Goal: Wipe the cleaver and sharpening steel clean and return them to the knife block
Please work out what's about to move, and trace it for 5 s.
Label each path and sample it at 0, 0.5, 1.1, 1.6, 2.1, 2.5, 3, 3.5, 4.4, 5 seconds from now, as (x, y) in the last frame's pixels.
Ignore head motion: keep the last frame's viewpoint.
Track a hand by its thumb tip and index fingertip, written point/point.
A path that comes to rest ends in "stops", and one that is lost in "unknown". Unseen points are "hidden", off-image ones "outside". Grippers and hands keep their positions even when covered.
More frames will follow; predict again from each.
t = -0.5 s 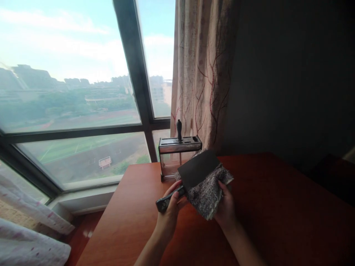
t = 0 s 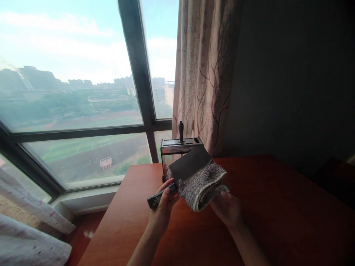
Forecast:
steel cleaver with black handle: (182, 171) (191, 175) (195, 178) (194, 177) (199, 178) (199, 179) (194, 178) (192, 171) (202, 175) (202, 170)
folded gray fluffy cloth: (202, 185) (210, 188) (211, 185) (219, 183) (222, 183) (223, 182) (230, 180) (216, 188) (217, 184) (196, 189)
left hand: (169, 188)/(172, 180) (179, 194)/(181, 186) (182, 194)/(185, 189) (177, 193)/(181, 188) (187, 198)/(185, 190) (173, 192)/(179, 188) (168, 189)/(175, 184) (168, 190)/(174, 183) (183, 195)/(185, 186) (182, 194)/(180, 182)
right hand: (221, 192)/(219, 183) (216, 180)/(212, 175) (216, 177)/(212, 175) (223, 183)/(221, 177) unknown

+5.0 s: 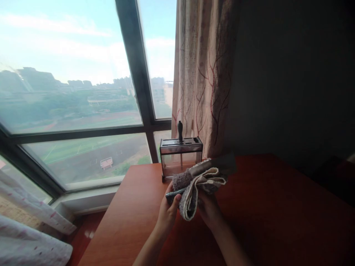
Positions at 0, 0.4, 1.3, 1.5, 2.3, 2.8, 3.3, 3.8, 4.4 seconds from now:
steel cleaver with black handle: (201, 170) (204, 175) (190, 180) (190, 179) (178, 181) (179, 190) (180, 185) (181, 186) (182, 196)
folded gray fluffy cloth: (195, 189) (208, 188) (197, 191) (195, 191) (206, 191) (212, 191) (215, 188) (213, 187) (212, 200)
left hand: (181, 194)/(180, 182) (184, 196)/(186, 187) (172, 190)/(175, 194) (174, 191)/(175, 196) (155, 184)/(163, 187) (160, 185)/(166, 191) (161, 185)/(164, 187) (161, 185)/(167, 189) (165, 186)/(171, 191)
right hand: (196, 189)/(198, 180) (211, 183)/(211, 179) (197, 190)/(194, 186) (195, 190)/(192, 185) unknown

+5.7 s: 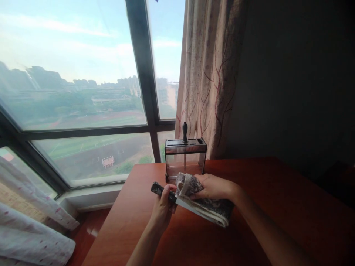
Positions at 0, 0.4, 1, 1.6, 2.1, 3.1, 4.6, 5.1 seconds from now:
steel cleaver with black handle: (187, 203) (192, 209) (190, 203) (187, 203) (180, 197) (193, 210) (183, 204) (180, 196)
folded gray fluffy cloth: (201, 201) (191, 198) (192, 185) (203, 200) (209, 203) (193, 199) (203, 203) (223, 210)
left hand: (171, 186)/(175, 190) (172, 187)/(174, 194) (172, 186)/(178, 188) (168, 184)/(174, 187) (161, 183)/(167, 185) (173, 188)/(173, 195) (163, 183)/(170, 187) (159, 182)/(164, 184)
right hand: (193, 202)/(190, 188) (181, 198)/(184, 185) (183, 178)/(184, 168) (194, 200)/(190, 188) (200, 202)/(195, 189) (182, 196)/(187, 184) (193, 200)/(190, 189) (214, 207)/(207, 200)

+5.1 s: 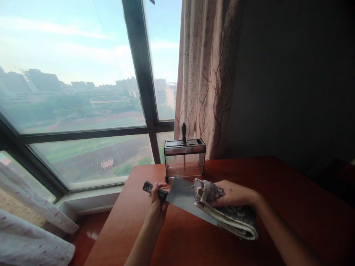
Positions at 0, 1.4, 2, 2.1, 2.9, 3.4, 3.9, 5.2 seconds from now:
steel cleaver with black handle: (180, 197) (195, 183) (203, 182) (201, 182) (205, 182) (209, 179) (208, 184) hidden
folded gray fluffy cloth: (223, 210) (224, 186) (214, 190) (210, 190) (227, 187) (200, 198) (233, 186) (197, 197)
left hand: (159, 183)/(164, 185) (174, 189)/(183, 188) (188, 197)/(189, 187) (188, 196)/(188, 188) (181, 191)/(188, 185) (180, 193)/(183, 182) (182, 192)/(181, 178) unknown
right hand: (214, 207)/(207, 201) (230, 177)/(216, 171) (219, 183)/(210, 181) (217, 182)/(208, 180) (231, 182)/(225, 178) (201, 200)/(202, 189) (240, 184)/(238, 179) (204, 198)/(202, 193)

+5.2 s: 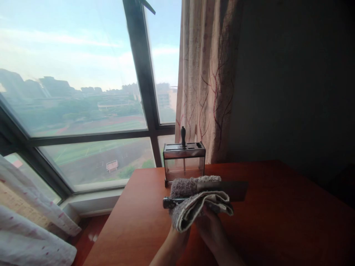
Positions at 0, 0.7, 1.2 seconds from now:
steel cleaver with black handle: hidden (192, 183) (174, 192)
folded gray fluffy cloth: (196, 202) (174, 193) (154, 193)
right hand: (203, 205)/(201, 199) (194, 205)/(191, 198) (198, 201)/(191, 202)

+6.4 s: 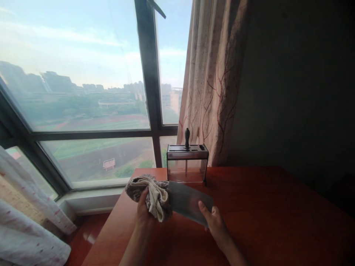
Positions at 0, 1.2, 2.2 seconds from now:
steel cleaver with black handle: (177, 199) (180, 192) (186, 185)
folded gray fluffy cloth: (151, 196) (157, 194) (182, 207)
left hand: (151, 189)/(152, 185) (148, 189)/(153, 182) (179, 197)/(182, 193)

